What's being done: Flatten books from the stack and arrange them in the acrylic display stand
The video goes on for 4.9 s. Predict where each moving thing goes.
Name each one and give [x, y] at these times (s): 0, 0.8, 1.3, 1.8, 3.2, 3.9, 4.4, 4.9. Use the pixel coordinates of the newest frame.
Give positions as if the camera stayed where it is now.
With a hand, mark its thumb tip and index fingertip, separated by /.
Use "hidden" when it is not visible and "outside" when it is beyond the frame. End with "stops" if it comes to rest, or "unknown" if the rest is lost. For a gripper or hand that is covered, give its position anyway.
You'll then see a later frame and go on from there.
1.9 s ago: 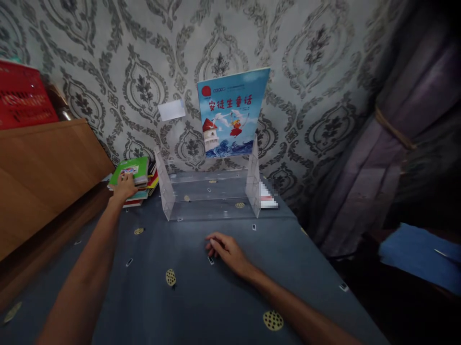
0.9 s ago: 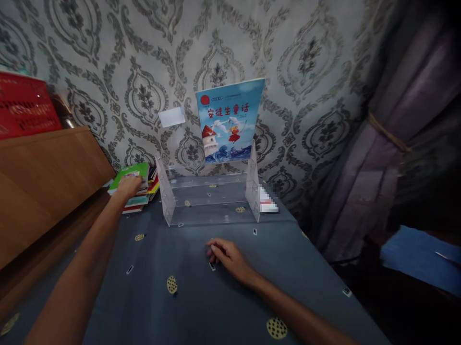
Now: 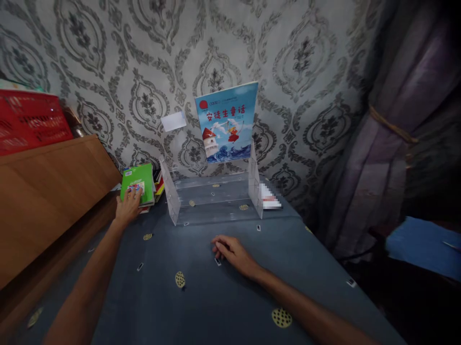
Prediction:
green Journey to the West book: [137, 186] [135, 186] [156, 242] [155, 247] [215, 285] [223, 277] stops
left hand: [141, 205]/[143, 188] [128, 197]/[127, 191] [161, 264]/[164, 252] [153, 222]/[151, 217] [193, 237]/[196, 233] [212, 235]/[217, 231] [206, 237]/[212, 232] [208, 240]/[210, 237]
right hand: [214, 242]/[211, 246] [214, 243]/[211, 246] [214, 244]/[210, 246] [214, 245]/[210, 247] [221, 243]/[214, 237] [229, 237]/[221, 229] [228, 237]/[221, 229] [241, 233]/[232, 225]

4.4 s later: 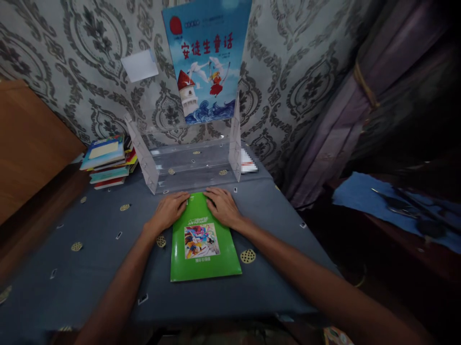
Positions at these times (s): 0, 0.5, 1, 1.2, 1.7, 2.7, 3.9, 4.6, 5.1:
green Journey to the West book: [201, 235] [201, 233] [200, 234] [200, 234] [200, 235] [197, 237] [187, 238] [187, 239] [188, 233]
left hand: [186, 202]/[192, 197] [188, 205]/[190, 202] [214, 208]/[215, 196] [215, 207]/[217, 195] [215, 205]/[219, 195] [221, 217]/[219, 196] [218, 207]/[213, 203] [212, 215]/[209, 211] [177, 223]/[174, 213]
right hand: [207, 200]/[200, 194] [220, 195]/[211, 189] [219, 194]/[211, 188] [219, 193]/[211, 189] [219, 194]/[211, 191] [218, 192]/[214, 189] [224, 189]/[219, 194] [219, 197]/[215, 200] [211, 195]/[208, 199]

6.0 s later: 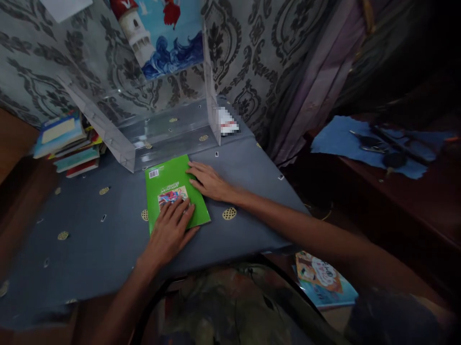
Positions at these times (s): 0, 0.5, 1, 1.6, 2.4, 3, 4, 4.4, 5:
green Journey to the West book: [173, 194] [173, 193] [173, 195] [174, 199] [174, 197] [173, 197] [177, 201] [177, 208] [179, 227]
left hand: [196, 225]/[196, 207] [193, 224]/[197, 212] [184, 218]/[188, 206] [173, 212]/[171, 195] [197, 228]/[207, 210] [188, 223]/[192, 199] [155, 176]/[158, 169] [157, 177]/[161, 170] [168, 189]/[172, 180]
right hand: [190, 180]/[184, 173] [194, 199]/[188, 186] [201, 226]/[184, 193] [208, 220]/[190, 195] [208, 219]/[191, 189] [207, 218]/[192, 190] [174, 179]/[171, 163] [176, 184]/[176, 168] [192, 253]/[181, 215]

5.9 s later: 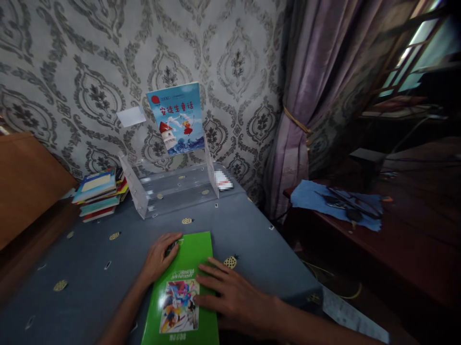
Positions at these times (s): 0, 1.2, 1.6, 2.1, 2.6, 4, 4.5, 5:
green Journey to the West book: [182, 291] [172, 214] [173, 215] [181, 229] [185, 240] stops
left hand: [177, 244]/[183, 236] [150, 223]/[159, 213] [149, 224]/[160, 216] [164, 226]/[166, 226] [167, 232]/[162, 225] [166, 219]/[171, 213] [164, 217]/[170, 214] [171, 216]/[177, 213]
right hand: [208, 330]/[191, 301] [195, 212]/[190, 210] [195, 215]/[191, 216] [191, 220]/[195, 226] [193, 230]/[195, 235] [197, 211]/[195, 204] stops

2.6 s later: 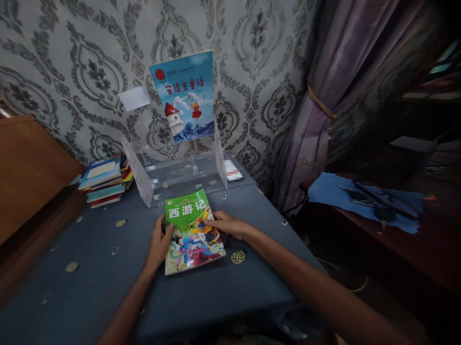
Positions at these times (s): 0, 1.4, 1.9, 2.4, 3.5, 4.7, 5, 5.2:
left hand: [173, 223]/[168, 215] [172, 209]/[177, 203] [170, 207]/[176, 204] [177, 206]/[183, 203] [195, 204]/[204, 196] [211, 244]/[224, 235] [219, 246]/[225, 237] [218, 254]/[218, 252]
right hand: [200, 222]/[202, 226] [204, 202]/[201, 194] [205, 202]/[201, 195] [207, 201]/[201, 195] [210, 197]/[203, 190] [208, 201]/[201, 197] stops

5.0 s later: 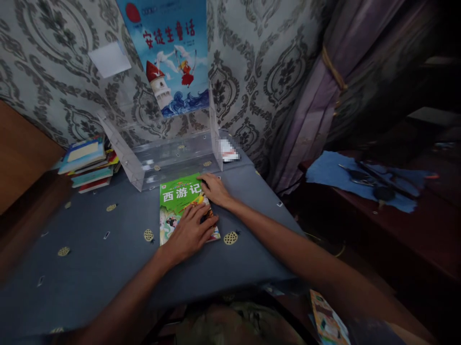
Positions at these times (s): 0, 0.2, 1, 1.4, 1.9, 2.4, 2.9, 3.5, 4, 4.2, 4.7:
green Journey to the West book: [185, 210] [183, 213] [174, 217] [174, 217] [173, 217] [173, 218] [174, 219] [182, 219] [183, 212] [183, 211] [182, 208]
left hand: [212, 228]/[219, 219] [210, 237]/[211, 234] [207, 206]/[202, 202] [207, 205]/[202, 201] [206, 204]/[202, 202] [206, 203]/[202, 203] [200, 204]/[198, 202] [174, 211]/[172, 203] [178, 200]/[175, 192] [179, 199]/[176, 191] [204, 243]/[205, 220]
right hand: [202, 183]/[195, 180] [203, 182]/[196, 177] [213, 180]/[207, 178] [214, 180]/[206, 178] [215, 178]/[207, 176] [215, 177]/[207, 177] [206, 186]/[207, 196] [203, 187]/[197, 188] [199, 181]/[193, 179] [200, 181]/[193, 179] [200, 195]/[193, 190]

